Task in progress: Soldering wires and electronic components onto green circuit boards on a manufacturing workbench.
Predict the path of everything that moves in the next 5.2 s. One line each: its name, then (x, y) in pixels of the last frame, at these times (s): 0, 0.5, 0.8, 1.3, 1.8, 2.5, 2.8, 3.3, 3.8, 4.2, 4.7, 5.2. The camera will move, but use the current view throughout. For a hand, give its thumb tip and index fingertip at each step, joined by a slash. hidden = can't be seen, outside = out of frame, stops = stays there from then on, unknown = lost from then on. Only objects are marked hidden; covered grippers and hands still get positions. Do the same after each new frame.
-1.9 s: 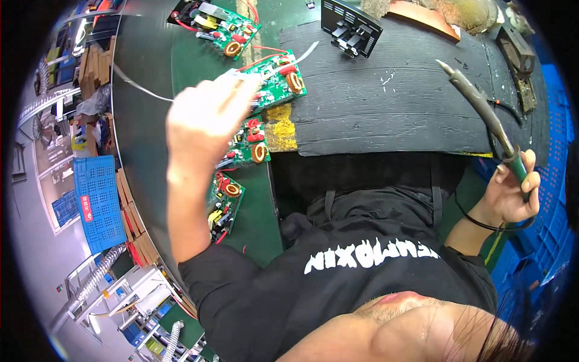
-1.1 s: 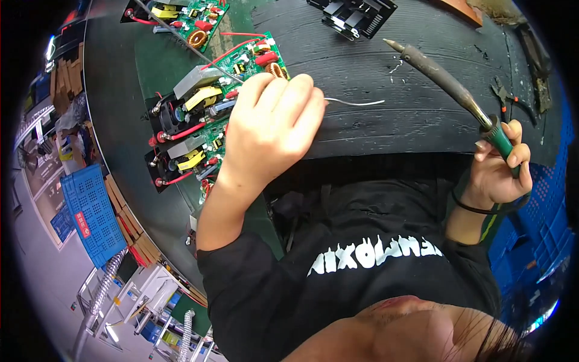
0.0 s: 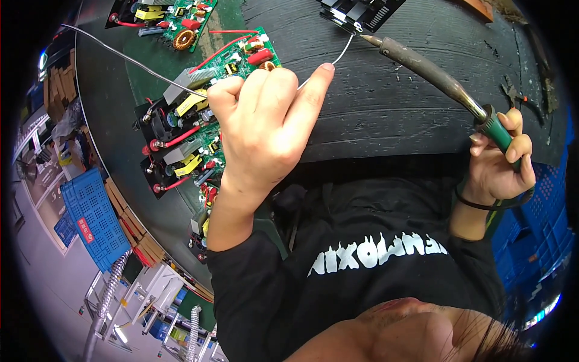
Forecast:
soldering iron with green handle: (452, 88) (448, 86) (448, 86) (447, 85) (448, 86) (447, 84) (447, 83) (458, 84) (460, 79) (454, 79) stops
length of silver solder wire: (217, 98) (215, 97) (217, 95) (218, 96) (216, 97) (212, 98) (201, 108) (198, 108) (210, 100) (212, 100) (208, 105) (192, 119)
left hand: (304, 96)/(323, 70) (302, 98)/(323, 68) (303, 95)/(325, 65) (310, 94)/(323, 69) (308, 95)/(322, 71) (305, 94)/(321, 68) (288, 95)/(312, 65) (292, 91)/(304, 69) (306, 85)/(317, 64) (308, 85)/(319, 64) (306, 88)/(316, 66) (286, 103)/(300, 85)
right hand: (532, 159)/(510, 162) (531, 155)/(508, 156) (529, 152)/(508, 155) (530, 153)/(508, 155) (530, 153)/(508, 155) (531, 152)/(509, 154) (530, 152)/(509, 153) (536, 158)/(518, 159) (538, 157)/(520, 156) (536, 153)/(517, 154) (536, 153)/(517, 155) (537, 149)/(518, 149)

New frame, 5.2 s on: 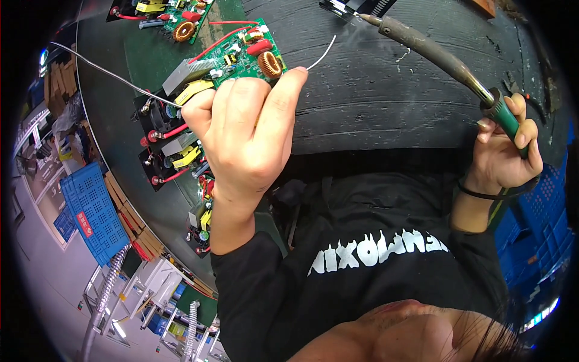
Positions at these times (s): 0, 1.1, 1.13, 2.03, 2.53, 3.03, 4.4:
length of silver solder wire: (188, 109) (197, 39) (197, 37) (208, 12) stops
green circuit board with fan and red leads: (211, 75) (211, 75) (211, 75) (190, 91) (230, 80) (227, 85) (227, 85)
left hand: (284, 93)/(298, 74) (223, 58)/(207, 47) (222, 57)/(205, 45) (207, 29)/(207, 19) (333, 51)/(327, 41) (333, 46)/(330, 39) (339, 49)/(334, 40)
right hand: (539, 146)/(521, 146) (524, 119)/(509, 121) (524, 119)/(509, 121) (525, 121)/(510, 124) (526, 123)/(512, 126) (527, 133)/(508, 131) (525, 131)/(504, 128)

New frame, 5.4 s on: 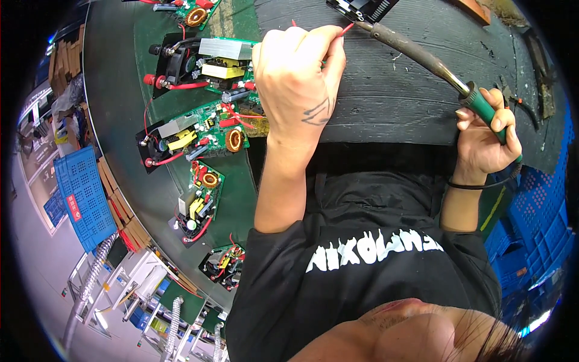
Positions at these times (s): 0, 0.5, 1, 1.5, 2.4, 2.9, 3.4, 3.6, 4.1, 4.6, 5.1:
left hand: (341, 44)/(336, 35) (341, 44)/(337, 36) (340, 44)/(336, 35) (326, 43)/(323, 31) (322, 36)/(317, 26) (342, 30)/(339, 18) (347, 29)/(345, 21) (345, 29)/(343, 23) stops

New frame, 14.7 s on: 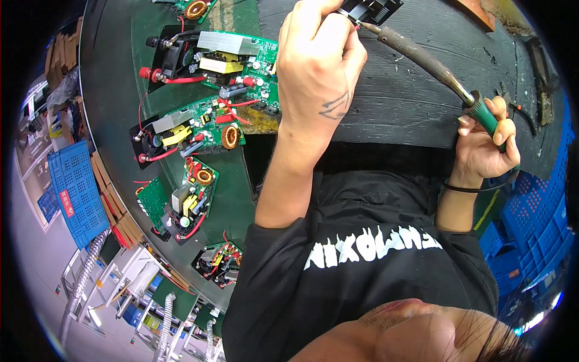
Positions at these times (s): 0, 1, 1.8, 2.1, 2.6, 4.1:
soldering iron with green handle: (447, 77) (454, 77) (479, 81) (482, 77) (485, 69) (457, 18)
green circuit board with fan and red leads: (228, 64) (228, 64) (232, 63) (226, 60) (114, 95) (114, 95)
black socket panel: (371, 9) (370, 9) outside (348, 9) hidden hidden
green circuit board with black end plate: (155, 206) (155, 206) (155, 206) (155, 206) (155, 206) (197, 248)
left hand: (348, 31)/(347, 20) (345, 31)/(345, 22) (328, 54)/(323, 43) (310, 44)/(303, 37) (50, 151)/(54, 141) (193, 254)/(186, 251)
right hand: (517, 143)/(497, 142) (520, 144)/(504, 142) (528, 154)/(516, 153) (526, 141)/(516, 141) (525, 126)/(517, 128) (530, 82)/(519, 83)

